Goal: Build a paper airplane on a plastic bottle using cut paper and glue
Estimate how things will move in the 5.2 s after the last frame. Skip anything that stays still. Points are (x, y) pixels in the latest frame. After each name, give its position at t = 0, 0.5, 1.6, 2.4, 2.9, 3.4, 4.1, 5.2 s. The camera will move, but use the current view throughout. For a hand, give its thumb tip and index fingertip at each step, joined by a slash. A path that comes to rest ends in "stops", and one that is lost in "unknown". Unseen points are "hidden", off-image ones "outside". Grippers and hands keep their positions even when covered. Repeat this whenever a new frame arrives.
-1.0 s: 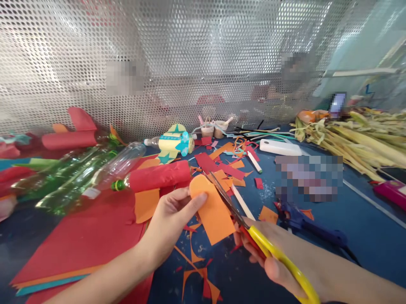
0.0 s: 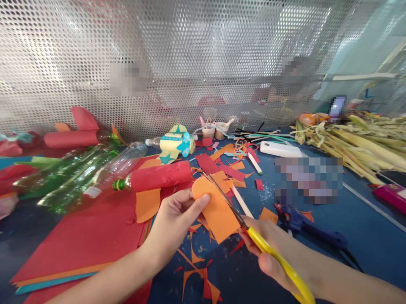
scissors with yellow and red handles: (247, 230) (247, 227) (249, 174) (246, 176) (239, 177) (239, 177) (239, 177) (235, 177)
long rounded orange paper piece: (215, 209) (215, 209) (220, 212) (209, 203) (227, 229) (251, 214) (249, 255) (220, 211)
short rounded orange paper piece: hidden hidden (232, 222) (229, 220) (229, 220) (229, 220) (227, 213) (225, 223)
left hand: (213, 196)/(215, 198) (212, 197)/(214, 203) (223, 210)/(220, 206) (208, 195)/(208, 184) (223, 221)/(228, 198) (226, 256)/(235, 240) (221, 270)/(236, 238) (213, 216)/(207, 213)
right hand: (259, 261)/(250, 250) (256, 260)/(260, 248) (250, 182)/(252, 174) (249, 183)/(252, 170) (234, 219)/(230, 205) (256, 211)/(245, 210) (263, 279)/(251, 247) (238, 183)/(243, 182)

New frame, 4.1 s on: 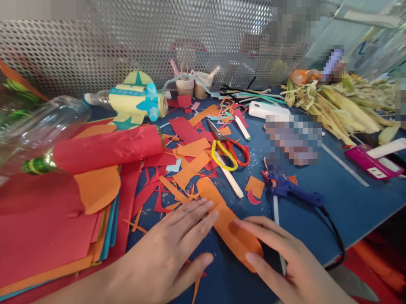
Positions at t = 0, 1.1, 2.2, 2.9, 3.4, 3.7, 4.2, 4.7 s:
scissors with yellow and red handles: (223, 146) (218, 147) hidden hidden (219, 175) (217, 141) (227, 132) (227, 132)
long rounded orange paper piece: (233, 231) (199, 190) (171, 156) (177, 159) (186, 162) (186, 162) (184, 160) (185, 170)
short rounded orange paper piece: (208, 191) (205, 207) stops
left hand: (202, 253)/(220, 218) (190, 201)/(183, 194) (132, 184)/(129, 187) (144, 187)/(135, 194) (162, 192)/(167, 192) (158, 198)/(171, 196) (189, 227)/(203, 206) (199, 244)/(214, 214)
right hand: (249, 255)/(235, 225) (222, 153)/(227, 152) outside/(213, 242) unknown

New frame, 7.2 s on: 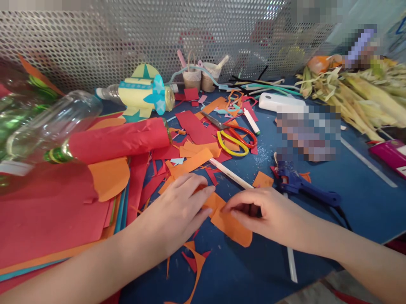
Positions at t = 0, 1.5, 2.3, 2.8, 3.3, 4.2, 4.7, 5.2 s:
blue hot glue gun: (297, 184) (297, 184) (299, 204) (278, 189) (267, 186) (265, 186) (263, 181) (265, 194)
long rounded orange paper piece: (232, 225) (233, 211) stops
short rounded orange paper piece: (211, 203) (200, 188) (209, 187) stops
left hand: (208, 205)/(215, 191) (204, 188)/(203, 178) (209, 182)/(219, 174) (211, 181)/(221, 174) (213, 180)/(221, 180) stops
right hand: (235, 213)/(224, 216) (303, 182)/(288, 164) (306, 220)/(279, 209) (266, 202)/(272, 216) (258, 200)/(280, 218) (256, 199)/(269, 209) (254, 195)/(266, 205) (255, 210)/(267, 217)

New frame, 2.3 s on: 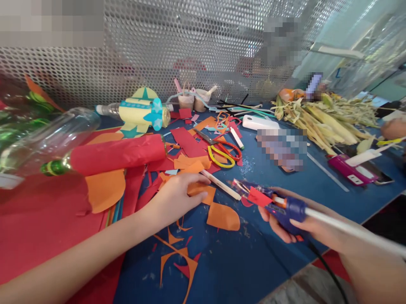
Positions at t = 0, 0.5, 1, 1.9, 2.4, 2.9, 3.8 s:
blue hot glue gun: (274, 205) (257, 195) (248, 192) (247, 192) (246, 188) (247, 199) (249, 199)
left hand: (202, 191)/(211, 184) (203, 190)/(213, 184) (205, 189)/(213, 189) (206, 189)/(213, 192) stops
right hand: (279, 217)/(260, 212) (248, 204)/(255, 218) (243, 203)/(261, 218) (241, 203)/(252, 211) (240, 200)/(250, 208) (241, 211)/(251, 219) (242, 211)/(258, 222)

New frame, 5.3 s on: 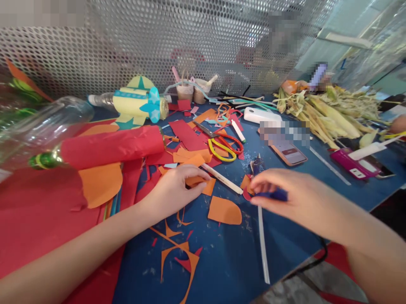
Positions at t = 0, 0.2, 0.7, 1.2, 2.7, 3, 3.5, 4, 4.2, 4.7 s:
blue hot glue gun: (265, 186) (258, 163) (258, 163) (258, 163) (258, 163) (258, 163) hidden hidden hidden hidden
long rounded orange paper piece: (225, 211) (223, 211) (226, 190) (223, 192) (224, 195) (224, 194) (212, 177) (219, 179) (215, 183) (213, 181)
short rounded orange paper piece: (202, 184) (202, 183) (199, 182) (199, 181) (203, 181) (208, 180) (197, 154) (211, 158) (212, 157) (210, 153)
left hand: (203, 183)/(210, 181) (202, 182)/(212, 174) (203, 185)/(213, 178) (202, 185)/(213, 177) (209, 188)/(216, 174) (209, 180)/(213, 171) (187, 165)/(186, 161) (198, 179)/(202, 169) (194, 177)/(200, 172) (202, 172)/(204, 169)
right hand: (253, 199)/(253, 192) (225, 209)/(226, 204) (225, 181)/(223, 182) (223, 182)/(220, 185) (221, 185)/(217, 190) (216, 183)/(210, 178) (217, 171)/(219, 169) (221, 175)/(216, 174) (221, 174)/(213, 177) (217, 170)/(214, 169)

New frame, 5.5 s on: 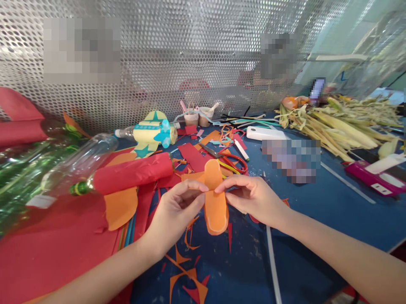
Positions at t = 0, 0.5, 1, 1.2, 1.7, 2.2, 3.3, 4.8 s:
green bottle wrapped in red paper: (127, 173) (127, 173) (127, 173) (127, 173) (127, 173) (136, 173) (179, 195) (187, 194)
long rounded orange paper piece: (216, 207) (217, 206) (220, 208) (220, 209) (216, 208) (220, 201) (225, 198) (219, 195)
short rounded orange paper piece: (213, 176) (213, 176) (212, 182) (212, 181) (209, 180) (216, 171) (221, 165) (216, 170)
left hand: (208, 196)/(208, 193) (208, 195)/(208, 194) (213, 198)/(209, 196) (212, 197)/(210, 193) (206, 201)/(211, 198) (159, 179)/(154, 149) (175, 207)/(188, 183) (212, 180)/(208, 181)
right hand: (224, 198)/(216, 195) (223, 198)/(218, 194) (221, 197)/(222, 191) (221, 195)/(222, 192) (220, 198)/(222, 195) (222, 189)/(221, 186) (231, 184)/(231, 182) (267, 204)/(268, 195)

